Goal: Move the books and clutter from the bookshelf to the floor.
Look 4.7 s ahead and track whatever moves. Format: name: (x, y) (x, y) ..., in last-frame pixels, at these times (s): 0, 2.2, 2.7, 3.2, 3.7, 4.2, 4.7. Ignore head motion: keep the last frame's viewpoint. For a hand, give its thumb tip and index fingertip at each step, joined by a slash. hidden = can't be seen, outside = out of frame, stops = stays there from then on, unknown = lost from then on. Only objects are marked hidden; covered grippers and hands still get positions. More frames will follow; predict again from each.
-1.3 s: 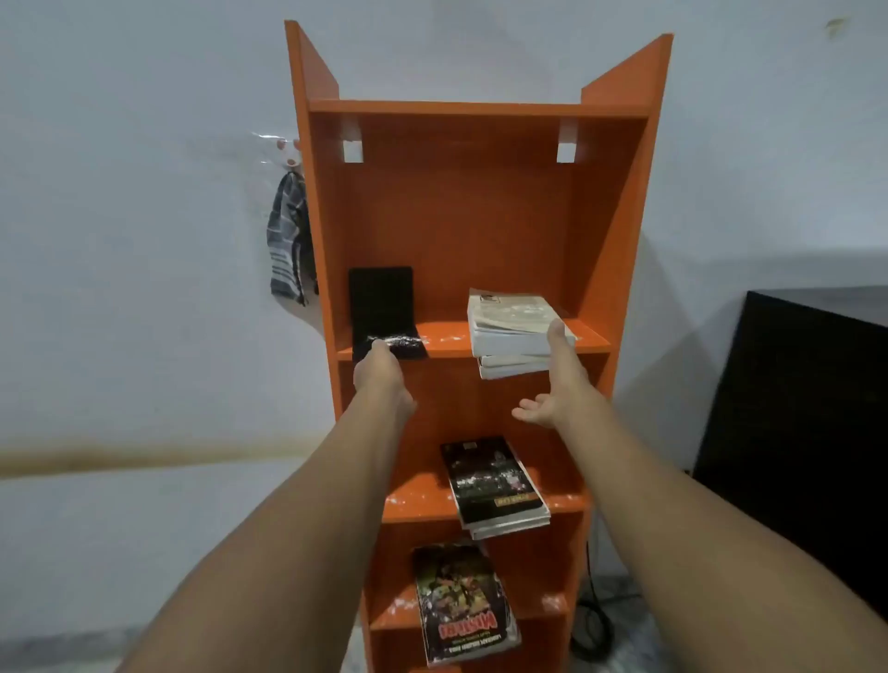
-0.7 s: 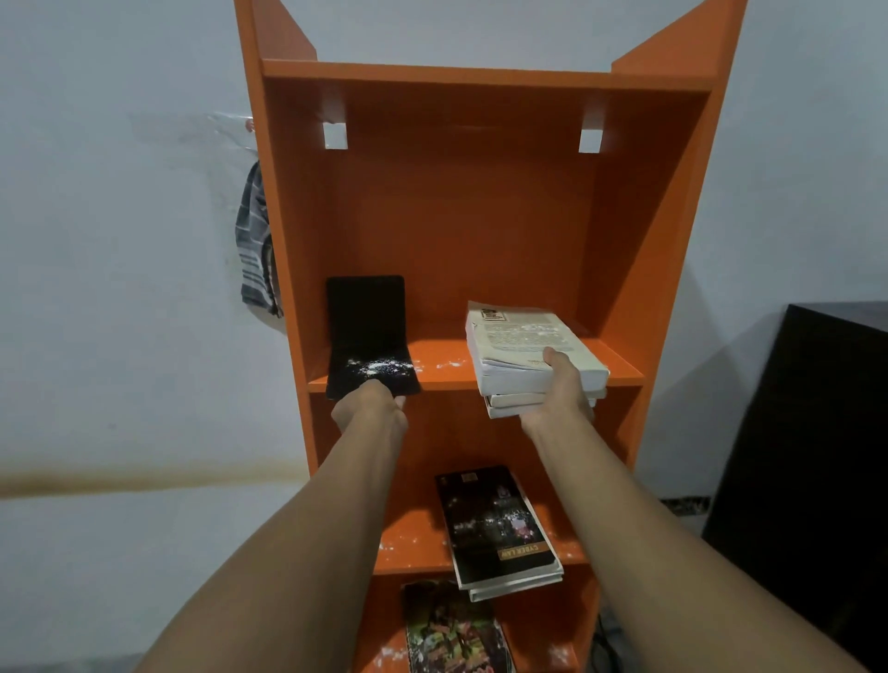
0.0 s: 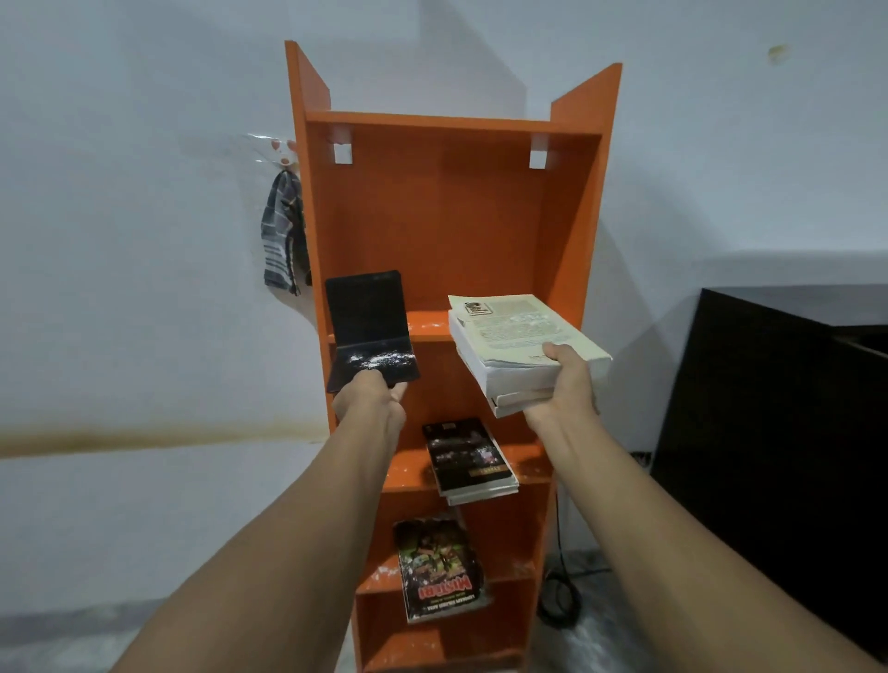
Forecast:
black metal bookend: (372, 337) outside outside outside outside stops
stack of cream-covered books: (523, 344) outside outside outside outside stops
worn Misteri magazine: (440, 566) (440, 566) (440, 566) (440, 566) (440, 566) (445, 563) (497, 545)
left hand: (387, 380)/(366, 380) outside outside outside outside (401, 624)/(411, 626) (478, 512)/(470, 506)
right hand: (526, 347)/(548, 356) outside outside outside (474, 647)/(469, 656) (453, 600)/(457, 606) (487, 581)/(487, 571)

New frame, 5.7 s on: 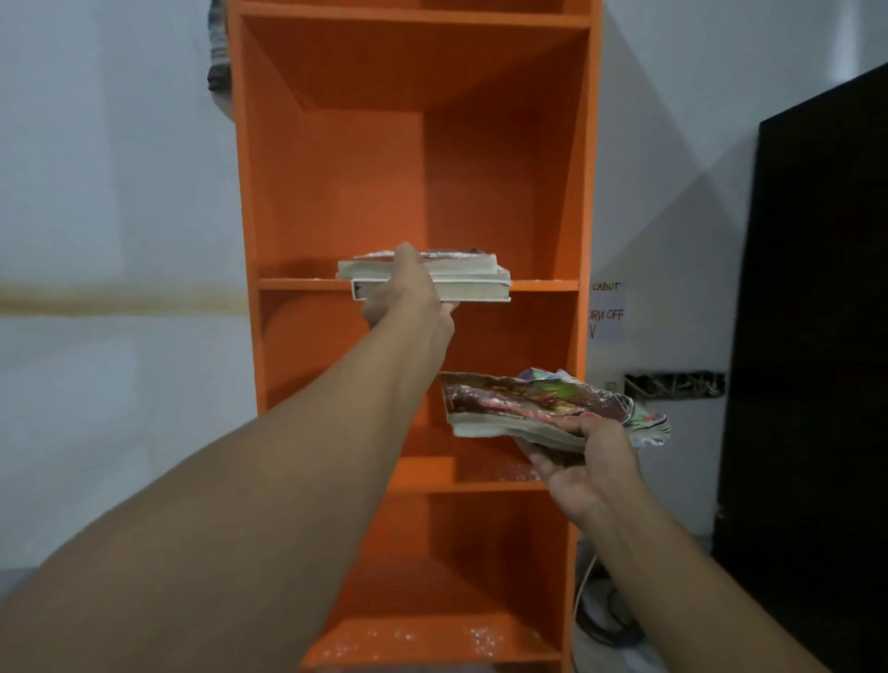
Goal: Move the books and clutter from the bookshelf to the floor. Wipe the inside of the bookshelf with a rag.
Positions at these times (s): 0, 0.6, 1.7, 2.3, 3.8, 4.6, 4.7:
stack of black-covered books: (429, 275) (370, 511) outside hidden hidden hidden hidden
worn Misteri magazine: (544, 409) (612, 472) outside outside hidden hidden hidden
left hand: (424, 257)/(414, 282) (364, 510)/(354, 522) outside outside outside outside outside
right hand: (545, 425)/(553, 404) (651, 583)/(631, 527) outside outside outside outside outside

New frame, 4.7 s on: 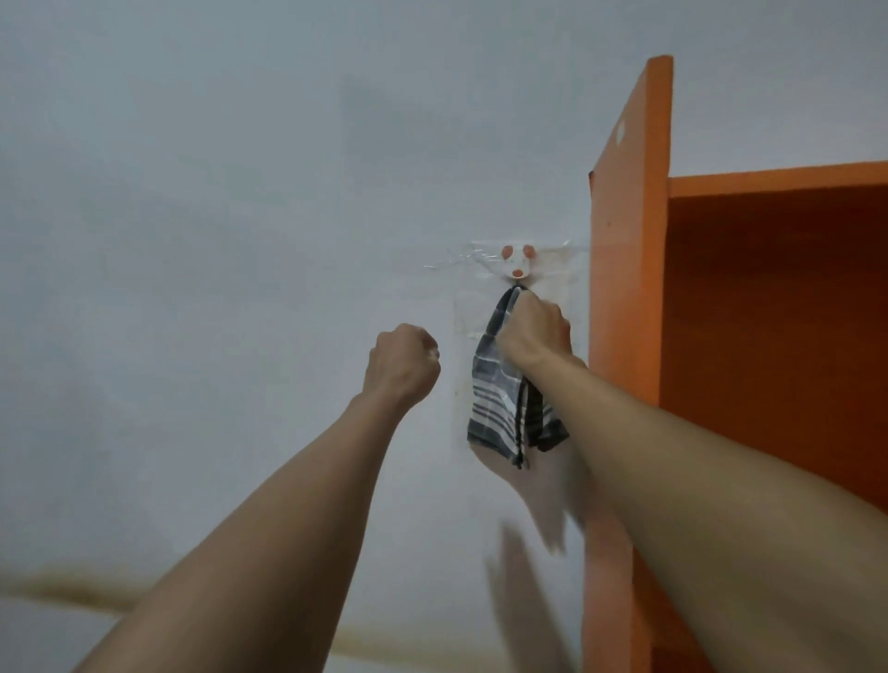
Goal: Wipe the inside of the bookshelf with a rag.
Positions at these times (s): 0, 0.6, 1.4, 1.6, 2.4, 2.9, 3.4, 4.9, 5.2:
gray plaid rag: (509, 384) (521, 380) (507, 390) (507, 415) (583, 573) outside hidden outside outside
left hand: (424, 349)/(433, 347) (496, 327)/(492, 320) (493, 323)/(481, 325) (463, 334)/(463, 343) (497, 404)/(522, 407) outside unknown
right hand: (521, 325)/(519, 313) (517, 304)/(527, 305) (528, 304)/(527, 300) (523, 331)/(514, 325) (606, 637)/(589, 529) outside unknown

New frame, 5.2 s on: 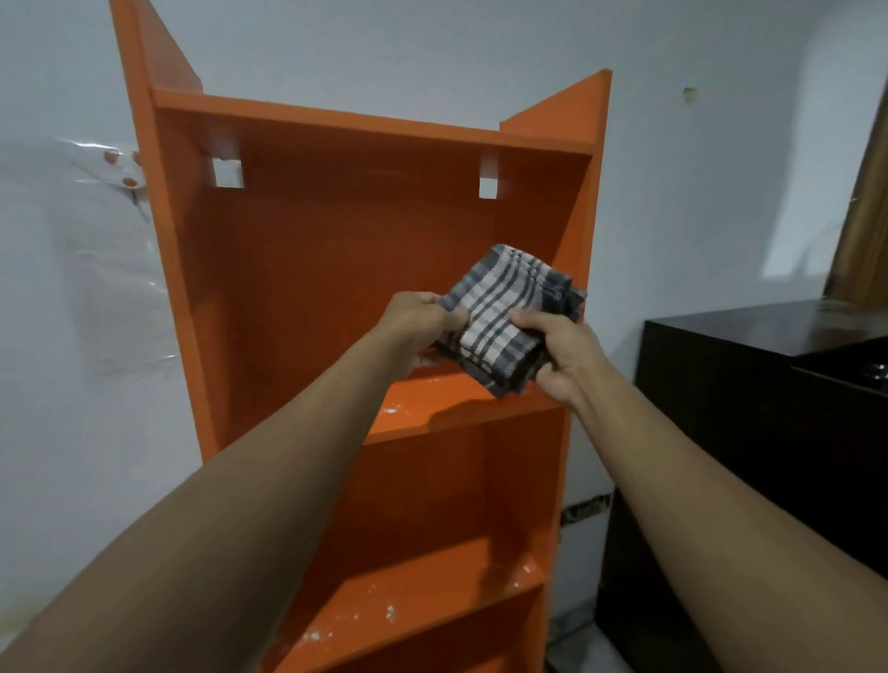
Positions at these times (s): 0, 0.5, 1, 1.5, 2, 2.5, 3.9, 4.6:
gray plaid rag: (506, 318) (510, 309) (480, 371) (491, 374) (549, 406) (496, 370) (493, 412) (387, 404)
left hand: (469, 315)/(466, 313) (452, 367)/(456, 376) (454, 392)/(443, 390) (453, 393)/(444, 391) (460, 391)/(448, 389) (460, 395)/(444, 393) (394, 375)/(407, 376) (303, 413)/(328, 412)
right hand: (499, 320)/(506, 313) (526, 307)/(529, 304) (494, 373)/(490, 376) (507, 368)/(502, 376) (573, 388)/(567, 396) (517, 376)/(512, 377) (510, 413)/(523, 409) (412, 413)/(424, 412)

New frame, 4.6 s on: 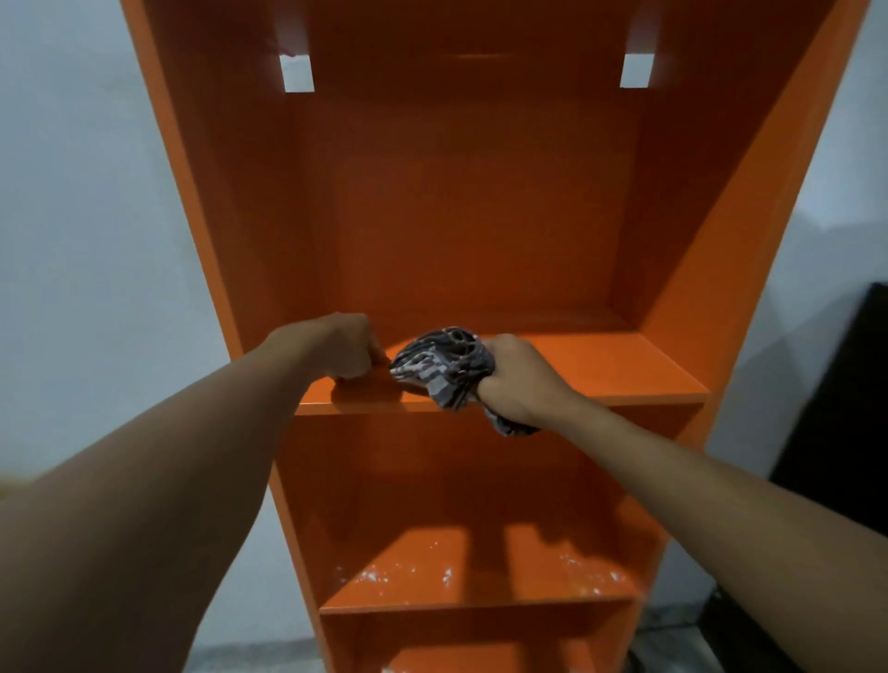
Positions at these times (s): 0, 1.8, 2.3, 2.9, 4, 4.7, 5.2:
gray plaid rag: (447, 369) (374, 339) (291, 400) (334, 409) (481, 416) (651, 415) (635, 424)
left hand: (356, 364)/(387, 365) (229, 381)/(250, 336) (257, 361)/(262, 335) (252, 347)/(255, 344) (345, 402)/(373, 398) (551, 392)/(565, 389) (559, 386)/(568, 384)
right hand: (478, 384)/(490, 387) (395, 342)/(378, 338) (326, 395)/(328, 393) (367, 410)/(310, 376) (479, 454)/(450, 417) (691, 423)/(662, 386) (670, 448)/(657, 410)

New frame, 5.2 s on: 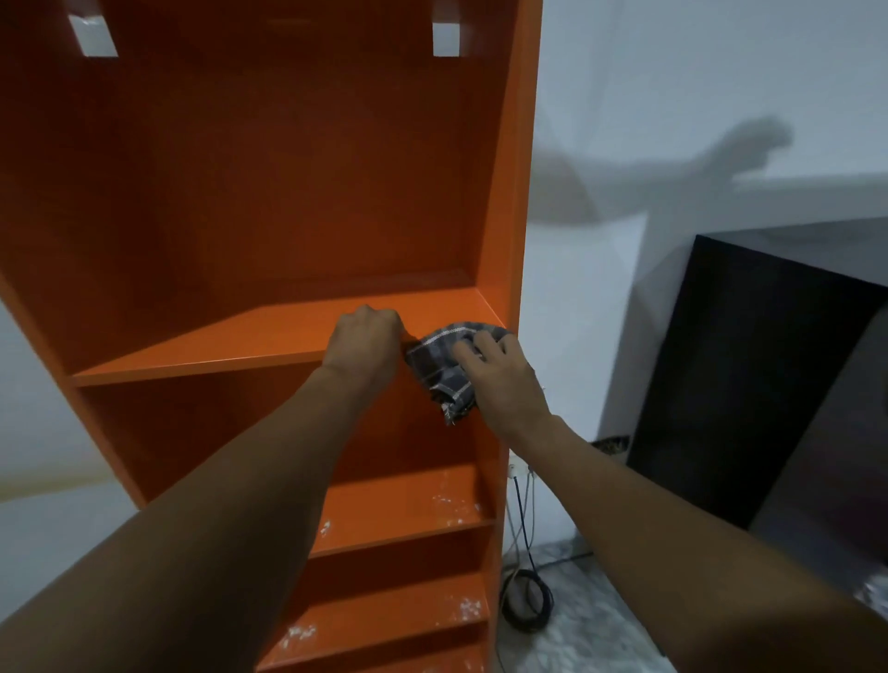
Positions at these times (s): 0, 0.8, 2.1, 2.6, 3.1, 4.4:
gray plaid rag: (447, 365) (418, 403) (426, 477) (433, 499) (441, 525) (391, 473)
left hand: (381, 337)/(394, 336) (404, 466)/(387, 377) (395, 535)/(385, 492) (389, 511)/(385, 505) (391, 520)/(385, 510) (346, 517)/(357, 513)
right hand: (479, 383)/(461, 350) (452, 392)/(437, 400) (445, 469)/(423, 460) unknown

